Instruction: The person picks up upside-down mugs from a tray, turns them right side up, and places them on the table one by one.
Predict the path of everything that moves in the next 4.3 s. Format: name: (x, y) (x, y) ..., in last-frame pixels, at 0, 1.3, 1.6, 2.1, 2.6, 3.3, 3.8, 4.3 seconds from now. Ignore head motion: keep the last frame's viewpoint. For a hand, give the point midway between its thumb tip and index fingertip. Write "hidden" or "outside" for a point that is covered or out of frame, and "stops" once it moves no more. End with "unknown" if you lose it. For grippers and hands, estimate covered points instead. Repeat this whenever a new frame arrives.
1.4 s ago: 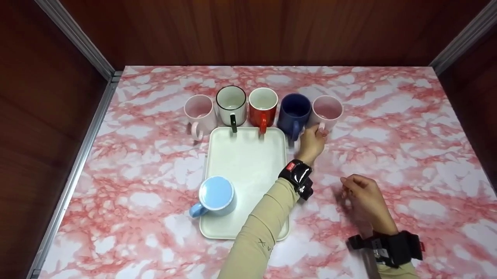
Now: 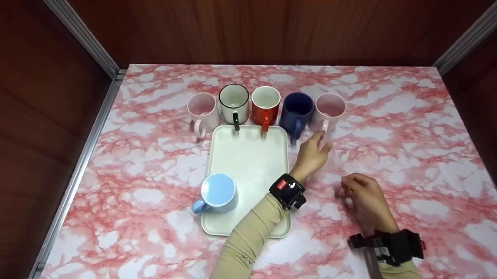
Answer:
left hand: (331, 134) (320, 171) (296, 175) (259, 175) (212, 179) (197, 200) (208, 204) (207, 202)
right hand: (345, 177) (335, 174) (326, 178) (312, 182) (303, 187) (287, 194) (279, 201) (277, 202)

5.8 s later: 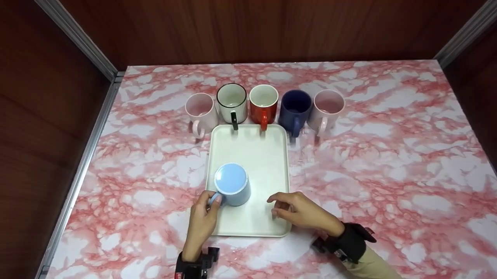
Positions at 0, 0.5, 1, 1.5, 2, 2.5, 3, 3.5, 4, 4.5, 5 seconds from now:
light blue mug: (232, 185) (242, 182) (253, 178) (265, 172) (274, 170) (278, 169) (283, 168) (286, 167) (289, 167) (288, 166) (306, 159)
left hand: (224, 195) (234, 191) (243, 189) (253, 186) (259, 187) (264, 187) (269, 187) (273, 186) (277, 186) (284, 186) (266, 176)
right hand: (274, 205) (273, 206) (269, 207) (263, 201) (265, 197) (272, 195) (278, 194) (284, 192) (290, 193) (297, 192) (314, 184)

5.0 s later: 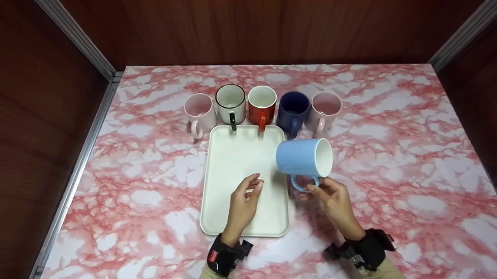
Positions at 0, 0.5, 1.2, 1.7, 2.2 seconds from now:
light blue mug: (304, 159) (326, 152) (352, 133) (358, 124) (357, 121)
left hand: (265, 176) (248, 174) (222, 175) (213, 177) (205, 179)
right hand: (312, 184) (332, 174) (356, 152) (361, 140) (362, 135)

